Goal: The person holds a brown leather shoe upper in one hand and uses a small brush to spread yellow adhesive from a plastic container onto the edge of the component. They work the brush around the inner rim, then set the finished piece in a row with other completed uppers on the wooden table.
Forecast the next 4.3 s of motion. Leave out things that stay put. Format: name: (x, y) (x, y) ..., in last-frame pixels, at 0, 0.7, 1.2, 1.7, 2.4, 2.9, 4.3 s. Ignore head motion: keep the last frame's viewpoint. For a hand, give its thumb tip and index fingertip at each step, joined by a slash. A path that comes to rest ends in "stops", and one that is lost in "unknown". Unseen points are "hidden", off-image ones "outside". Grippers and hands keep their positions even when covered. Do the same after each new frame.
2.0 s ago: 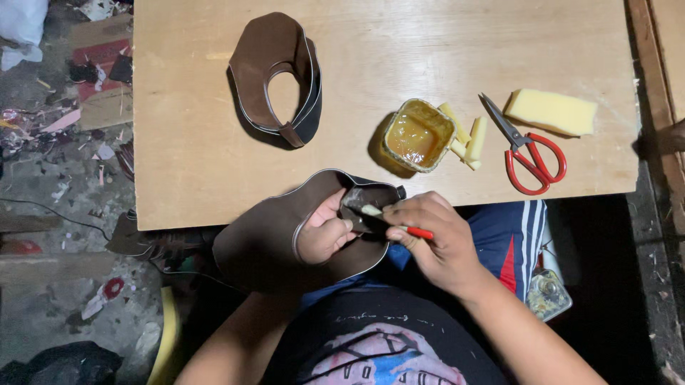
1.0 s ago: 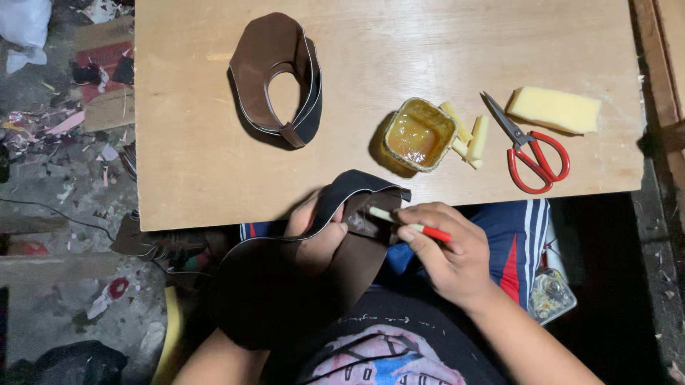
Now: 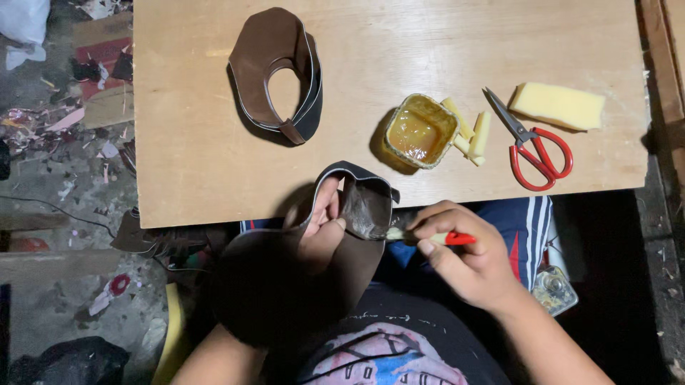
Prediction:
brown leather shoe upper: (300, 262) (290, 245) (290, 237) (292, 238) (306, 253) (296, 260) (333, 271)
small red-handled glue brush: (423, 236) (411, 245) (420, 231) (411, 228) (423, 213) (424, 226) (420, 231)
left hand: (337, 228)/(332, 190) (345, 223)/(344, 179) (346, 231)/(357, 194) (356, 249)/(403, 222) (365, 239)/(374, 193) (349, 243)/(357, 192) (375, 208)/(381, 199)
right hand: (423, 243)/(421, 234) (414, 260)/(408, 247) (428, 241)/(426, 227) (411, 241)/(414, 226) (421, 221)/(425, 208) (427, 236)/(429, 221) (427, 232)/(429, 227)

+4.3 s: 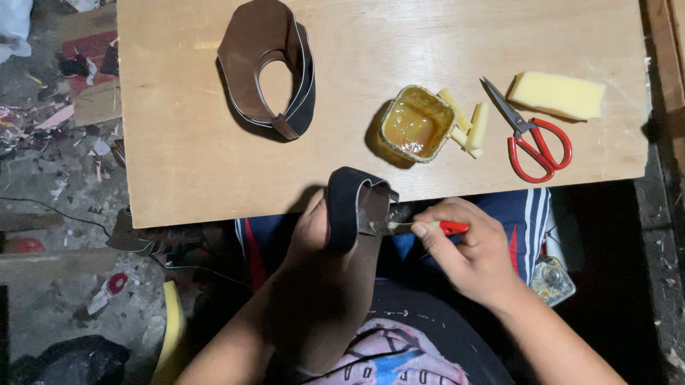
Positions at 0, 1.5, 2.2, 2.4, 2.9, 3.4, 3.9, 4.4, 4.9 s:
brown leather shoe upper: (330, 269) (320, 194) (317, 156) (317, 153) (312, 147) (315, 147) (313, 152) (318, 166) (316, 191)
small red-handled glue brush: (417, 227) (369, 192) (367, 201) (418, 162) (439, 153) (367, 184) (360, 177) (366, 194) (366, 189)
left hand: (371, 204)/(377, 195) (328, 183)/(342, 173) (329, 178)/(333, 153) (324, 181)/(330, 164) (322, 172)/(332, 160) (326, 171)/(330, 164) (322, 180)/(331, 164) (327, 185)/(331, 166) (325, 184)/(324, 190)
right hand: (425, 228)/(427, 222) (367, 203)/(369, 195) (364, 203)/(364, 198) (412, 167)/(418, 160) (435, 159)/(438, 150) (374, 208)/(371, 193) (365, 203)/(367, 191) (366, 210)/(367, 200) (373, 206)/(377, 198)

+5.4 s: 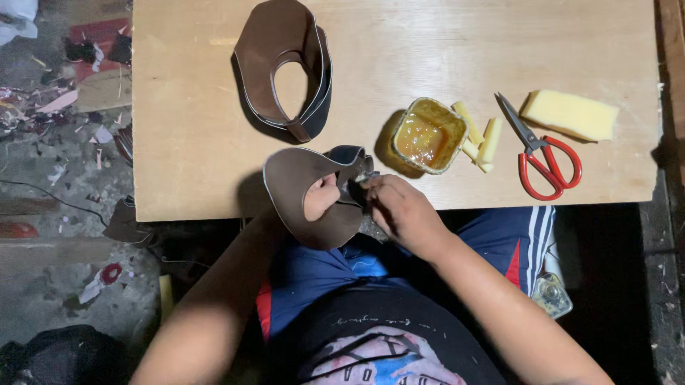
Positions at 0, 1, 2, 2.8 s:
brown leather shoe upper: (317, 195) (335, 217) (347, 210) (325, 167)
small red-handled glue brush: (368, 184) (380, 207) (378, 210) (378, 191)
left hand: (333, 191)/(326, 195) (344, 210)/(351, 197) (347, 207)/(369, 179) (338, 192)/(337, 176)
right hand: (372, 213)/(372, 201) (393, 226)/(392, 217) (384, 231)/(390, 221) (382, 205)/(386, 198)

